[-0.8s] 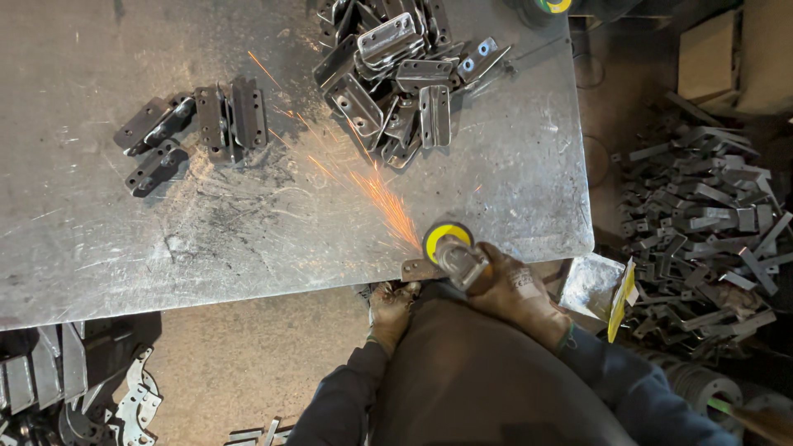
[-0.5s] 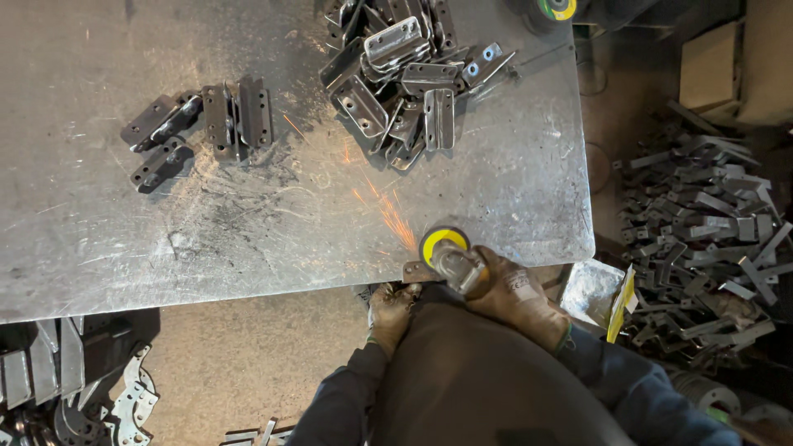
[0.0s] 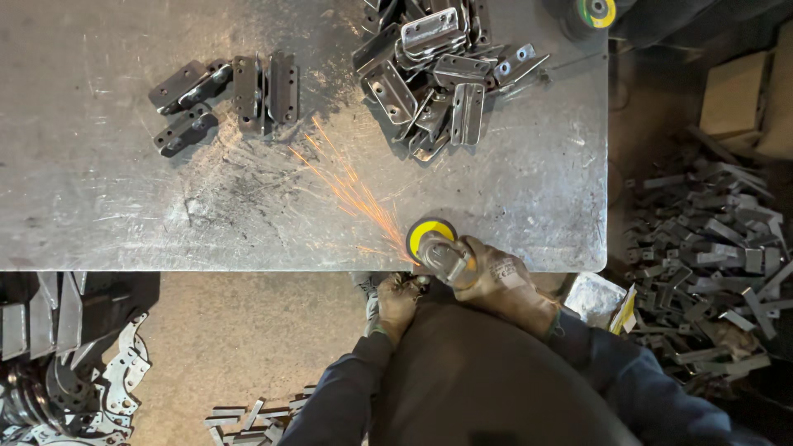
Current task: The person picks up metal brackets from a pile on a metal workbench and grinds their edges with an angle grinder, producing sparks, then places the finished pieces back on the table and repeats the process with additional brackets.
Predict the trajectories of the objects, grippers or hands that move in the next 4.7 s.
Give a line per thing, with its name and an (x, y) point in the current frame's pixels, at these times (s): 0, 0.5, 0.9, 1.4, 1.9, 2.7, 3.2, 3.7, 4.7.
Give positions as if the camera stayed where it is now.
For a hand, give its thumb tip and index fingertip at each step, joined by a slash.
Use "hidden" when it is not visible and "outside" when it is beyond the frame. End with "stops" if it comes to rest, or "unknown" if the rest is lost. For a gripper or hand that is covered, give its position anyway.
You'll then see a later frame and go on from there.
angle grinder with yellow disc: (444, 255) (433, 260) (442, 242) (438, 259) (441, 239) (489, 253) (511, 257) (487, 265) (513, 277)
metal bracket with holes: (424, 274) (420, 279) (433, 266) (430, 276) (436, 264) stops
right hand: (454, 280)/(459, 238) (449, 282)/(449, 243) (455, 279)/(456, 223) (457, 294)/(448, 236) (455, 270)/(452, 223) (504, 289)/(498, 235) (524, 296)/(520, 243) (491, 305)/(503, 258) (495, 310)/(524, 260)

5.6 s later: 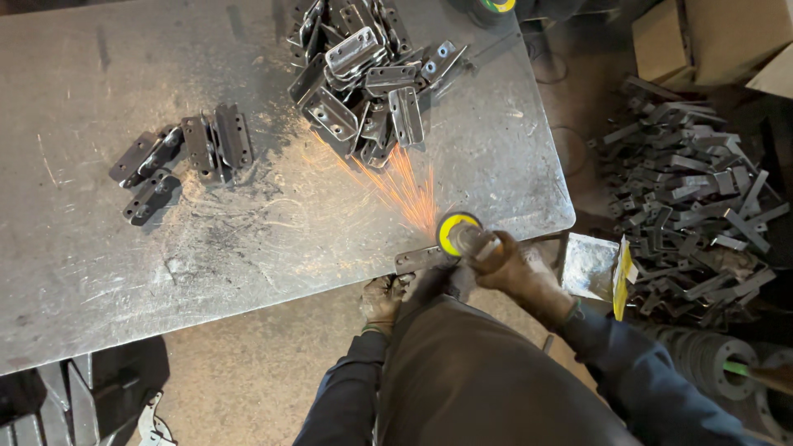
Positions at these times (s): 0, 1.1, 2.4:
angle grinder with yellow disc: (473, 243) (494, 241) (531, 244)
right hand: (468, 282)/(491, 221) (485, 276)/(504, 225) (517, 280)/(531, 238)

